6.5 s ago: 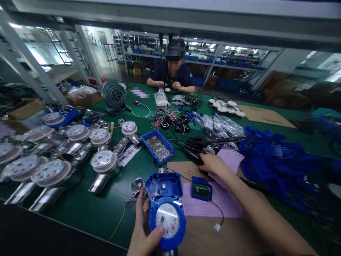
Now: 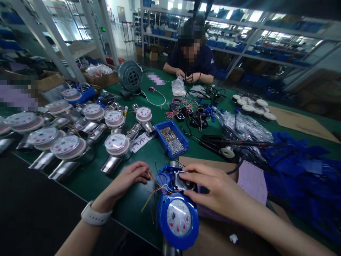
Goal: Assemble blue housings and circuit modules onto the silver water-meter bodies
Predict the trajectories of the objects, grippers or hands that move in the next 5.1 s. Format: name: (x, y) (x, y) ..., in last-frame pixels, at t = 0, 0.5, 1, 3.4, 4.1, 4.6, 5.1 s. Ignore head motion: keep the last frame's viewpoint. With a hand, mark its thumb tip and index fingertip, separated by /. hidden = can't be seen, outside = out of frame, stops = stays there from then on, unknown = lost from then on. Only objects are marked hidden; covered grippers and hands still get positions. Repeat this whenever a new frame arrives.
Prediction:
black electric screwdriver: (261, 230) (261, 230) (261, 230) (250, 141) (241, 133) hidden hidden
left hand: (148, 167)/(149, 170) (179, 179)/(174, 167) (180, 187)/(177, 180) unknown
right hand: (188, 190)/(179, 179) (185, 190)/(179, 181) (178, 181)/(180, 181) (191, 163)/(199, 148) (185, 164)/(186, 144) (228, 158)/(204, 141) (242, 180)/(204, 163)

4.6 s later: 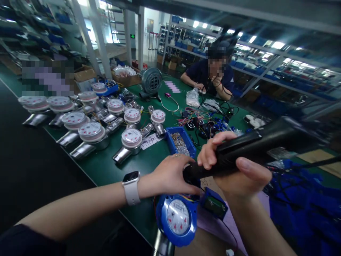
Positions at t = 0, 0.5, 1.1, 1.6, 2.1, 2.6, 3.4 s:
left hand: (202, 193)/(194, 168) (203, 190)/(195, 183) (204, 195)/(198, 186) (207, 188)/(201, 183) (189, 192)/(181, 163) (184, 192)/(180, 184) (185, 192)/(184, 184)
right hand: (242, 160)/(221, 145) (253, 179)/(220, 163) (260, 193)/(221, 168) (257, 180)/(228, 163) (240, 169)/(219, 150) (206, 156)/(203, 151) (280, 201)/(259, 191)

